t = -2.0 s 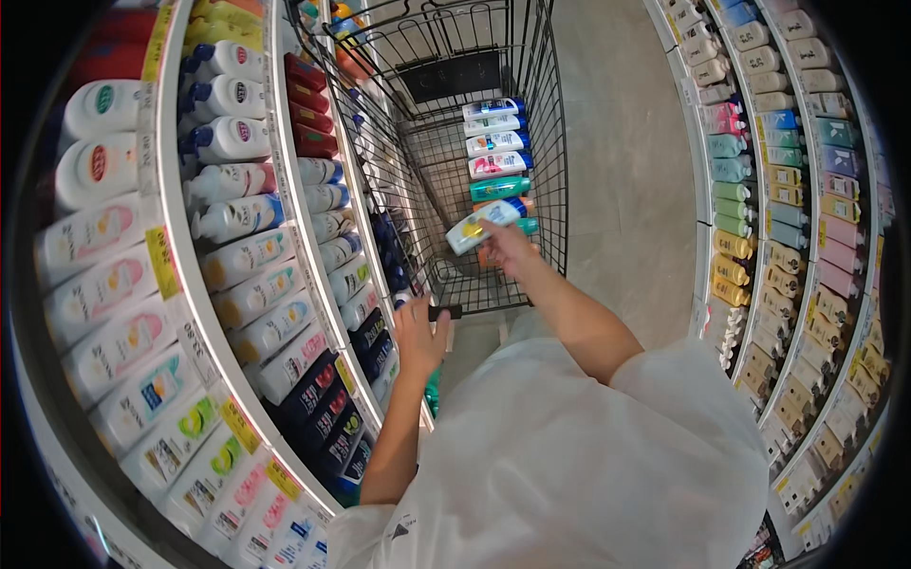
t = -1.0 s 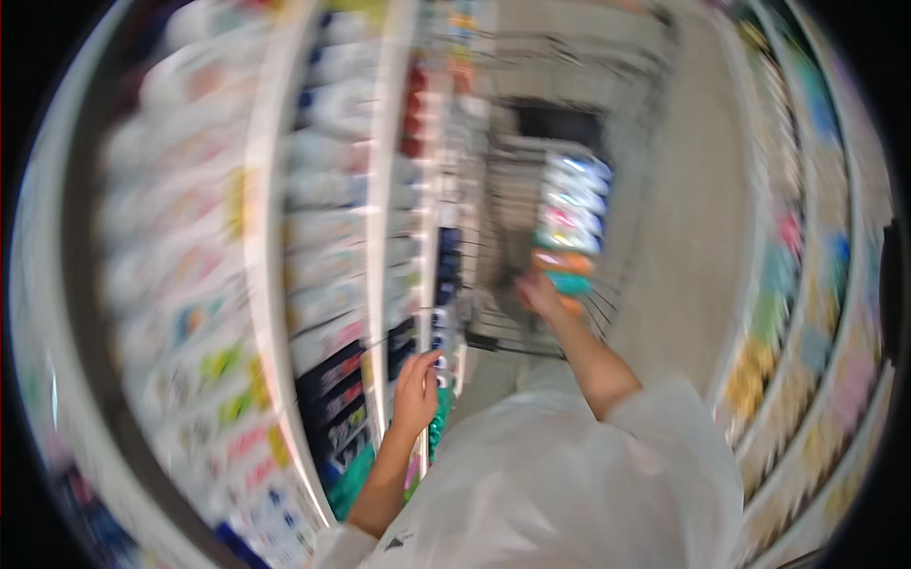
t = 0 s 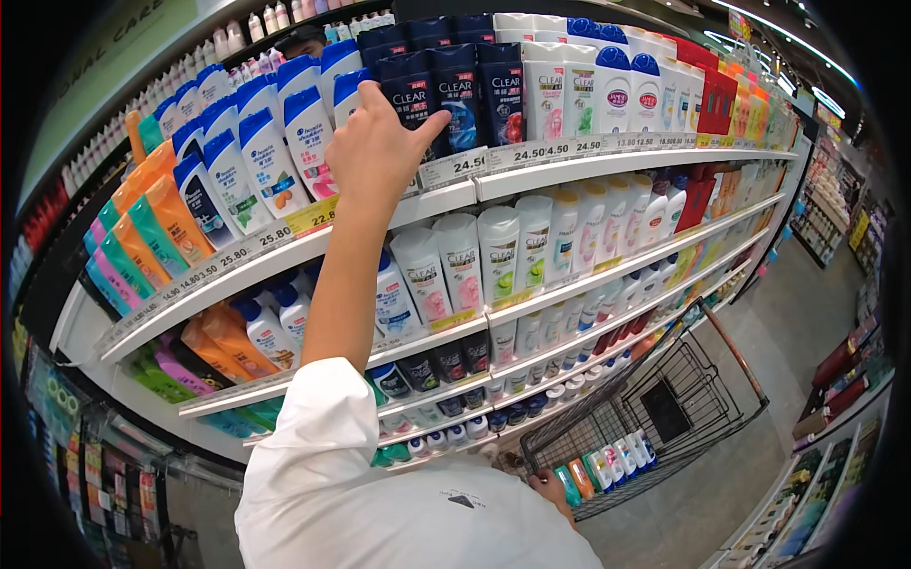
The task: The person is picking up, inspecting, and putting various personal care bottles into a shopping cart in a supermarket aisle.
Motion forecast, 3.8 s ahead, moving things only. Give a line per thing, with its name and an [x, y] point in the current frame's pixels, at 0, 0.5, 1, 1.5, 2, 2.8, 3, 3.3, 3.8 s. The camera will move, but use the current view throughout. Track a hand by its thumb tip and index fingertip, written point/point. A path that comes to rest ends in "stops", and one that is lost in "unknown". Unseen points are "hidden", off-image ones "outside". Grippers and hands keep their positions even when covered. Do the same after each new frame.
navy Clear bottle with dark graphic: [410, 102] [411, 107] [318, 110] [592, 339] [641, 393] [588, 459] [584, 473] [591, 474] [595, 471]
left hand: [445, 119]/[372, 97] [429, 108]/[381, 102] [302, 116]/[309, 93] [593, 318]/[614, 329] [641, 378]/[656, 393] [531, 435]/[536, 425] [503, 444]/[510, 436] [495, 449]/[499, 443] [536, 364]/[543, 353]
right hand: [529, 478]/[537, 474] [526, 474]/[539, 471] [525, 476]/[538, 472] [591, 453]/[591, 441] [607, 464]/[609, 456] [574, 458]/[572, 463] [574, 473]/[570, 478] [579, 476]/[575, 483] [541, 477]/[535, 481]

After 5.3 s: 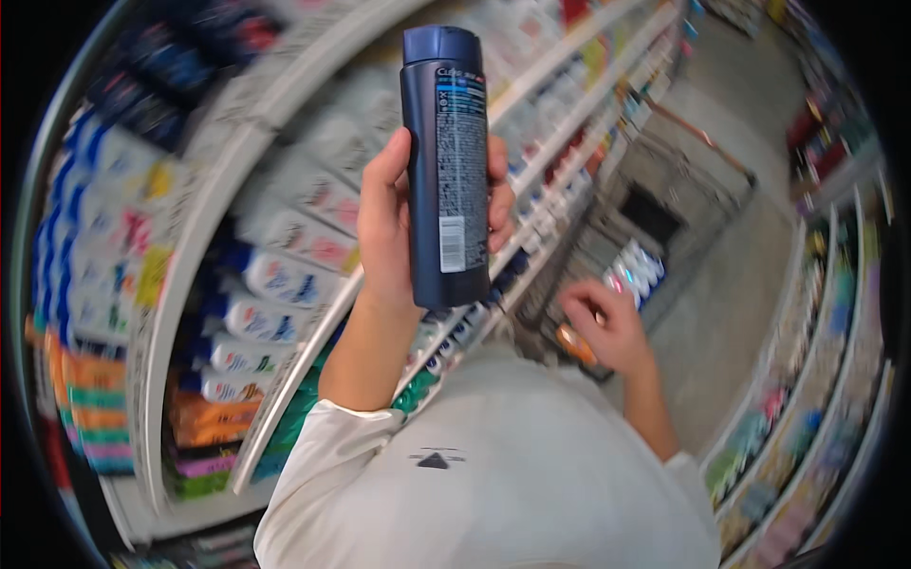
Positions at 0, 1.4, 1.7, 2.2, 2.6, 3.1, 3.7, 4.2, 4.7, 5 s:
navy Clear bottle with blue graphic: [447, 168] [596, 325] stops
navy Clear bottle with red graphic: hidden hidden hidden hidden [251, 14] [233, 17] [374, 169] [566, 272] [578, 322] [575, 350]
left hand: [372, 124]/[484, 145] [499, 331]/[500, 319] [487, 332]/[487, 323] [486, 308]/[487, 297] [420, 172]/[419, 144] [259, 7]/[196, 33] [293, 115]/[435, 47] [551, 222]/[574, 236] [515, 284]/[521, 288] [485, 292]/[487, 296]
right hand: [568, 304]/[565, 297] [582, 325]/[581, 331] [588, 325]/[584, 335] [575, 339]/[569, 352] [567, 341]/[571, 341] [560, 340]/[569, 337] [571, 316]/[571, 305] [565, 307]/[570, 295] [575, 311]/[577, 316] [579, 340]/[578, 345]

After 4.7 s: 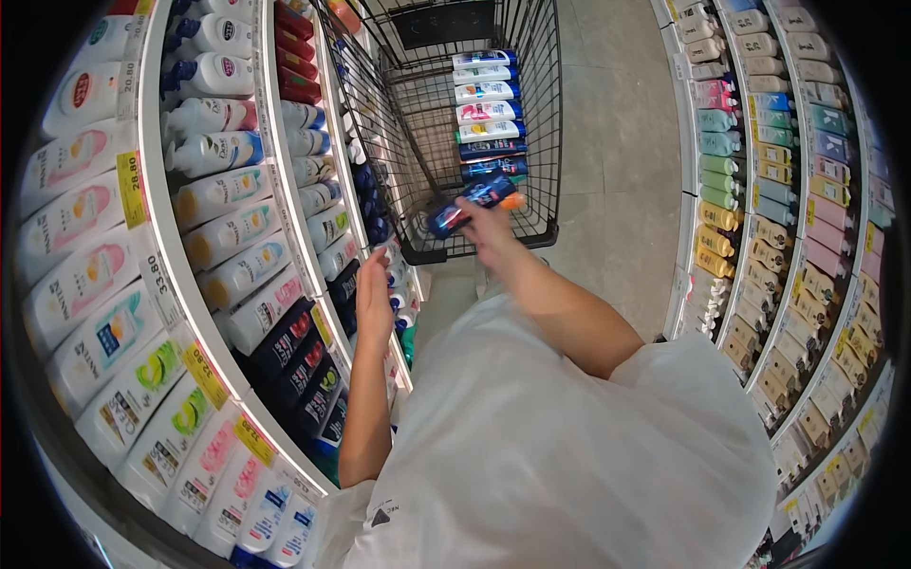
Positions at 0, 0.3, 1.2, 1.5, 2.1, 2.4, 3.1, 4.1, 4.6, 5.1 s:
navy Clear bottle with red graphic: [471, 206] [494, 205] [492, 185] [492, 178] stops
white Clear bottle with pink graphic: hidden hidden hidden hidden hidden hidden [188, 448] [479, 78] [487, 40] [479, 28]
left hand: [375, 265]/[386, 248] [363, 289]/[370, 280] [327, 316]/[313, 299] [131, 534]/[115, 535] unknown
right hand: [458, 198]/[464, 196] [488, 191]/[492, 194] [492, 261]/[483, 236] [504, 232]/[497, 218] [490, 227]/[493, 211] [493, 223]/[503, 206] [473, 441]/[519, 420] [487, 92]/[489, 93] [490, 52]/[493, 57] [494, 187]/[495, 182]

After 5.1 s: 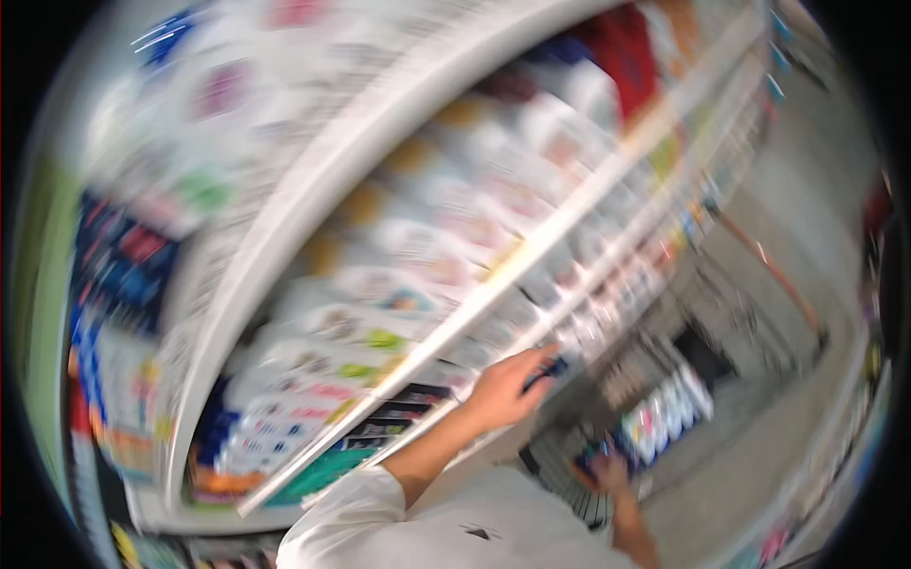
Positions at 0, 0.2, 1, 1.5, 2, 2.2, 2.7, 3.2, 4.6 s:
white Clear bottle with green graphic: [185, 178] [185, 178] [55, 271] [624, 390] [620, 435] [654, 405] [687, 380] [694, 382] [694, 382]
white bottle with blue cap and purple oval label: [221, 88] [221, 88] [221, 88] [221, 88] [221, 88] [221, 88] [221, 88] [221, 88] [580, 454]
left hand: [547, 383]/[556, 345] [329, 279]/[309, 251] [67, 254]/[64, 243] [608, 335]/[680, 343] [599, 419]/[610, 408] [565, 403]/[563, 374] [526, 435]/[523, 414] [508, 344]/[514, 323] [544, 345]/[666, 393]
right hand: [590, 462]/[594, 459] [592, 474]/[598, 472] [611, 459]/[614, 452] [609, 531]/[623, 507] [602, 433]/[604, 426] [651, 404]/[647, 401] [684, 377]/[679, 383] [636, 421]/[633, 424] [622, 503]/[626, 492]

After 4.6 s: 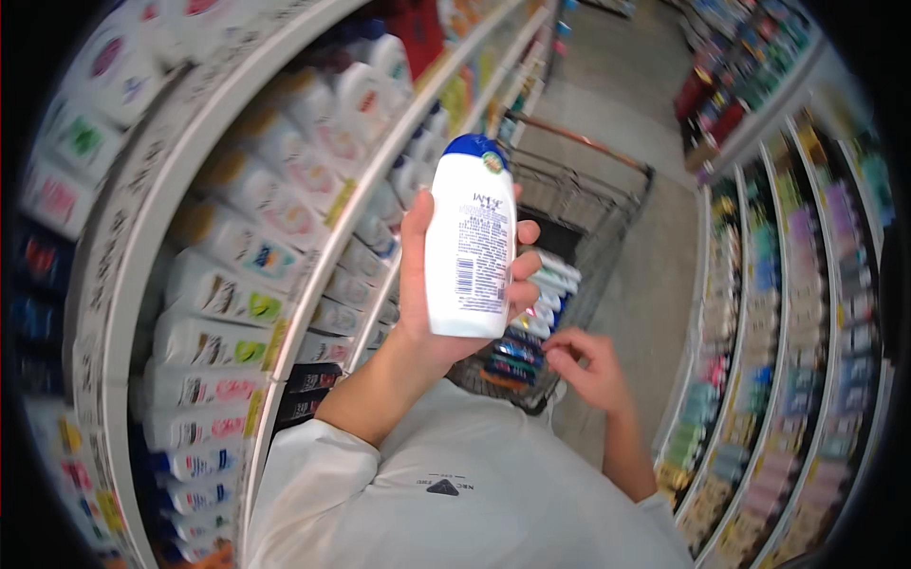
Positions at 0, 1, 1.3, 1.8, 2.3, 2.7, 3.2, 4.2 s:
white bottle with blue cap and purple oval label: [471, 239] [542, 296] [551, 286] stops
white bottle with blue cap and red oval label: outside outside outside outside outside outside outside [492, 341]
left hand: [408, 185]/[510, 183] [423, 366]/[417, 347] [427, 375]/[418, 360] [420, 371]/[416, 362] [413, 356]/[410, 347] [312, 173]/[299, 140] [216, 3]/[172, 29] [482, 312]/[500, 316]
right hand: [549, 355]/[546, 346] [532, 307]/[533, 310] [539, 300]/[540, 305] [536, 301]/[532, 307] [515, 313]/[512, 320] [494, 380]/[495, 376] [514, 376]/[519, 374] [491, 352]/[497, 352]

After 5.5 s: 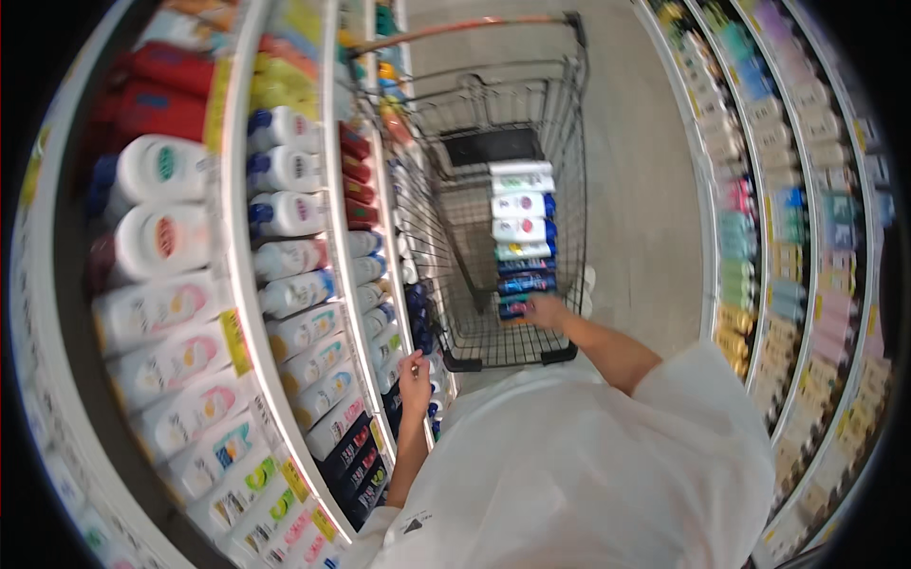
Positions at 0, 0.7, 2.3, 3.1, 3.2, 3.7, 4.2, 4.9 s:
white and pale blue Pantene bottle with gold cap: hidden hidden [438, 64] [515, 114] [518, 120] [525, 186] [535, 176] [536, 164]
right hand: [530, 311]/[527, 307] [537, 306]/[535, 295] [561, 157]/[553, 149] [536, 122]/[529, 111] [527, 130]/[517, 126] [525, 186]/[522, 195] [531, 175]/[534, 183] [527, 217]/[536, 223]

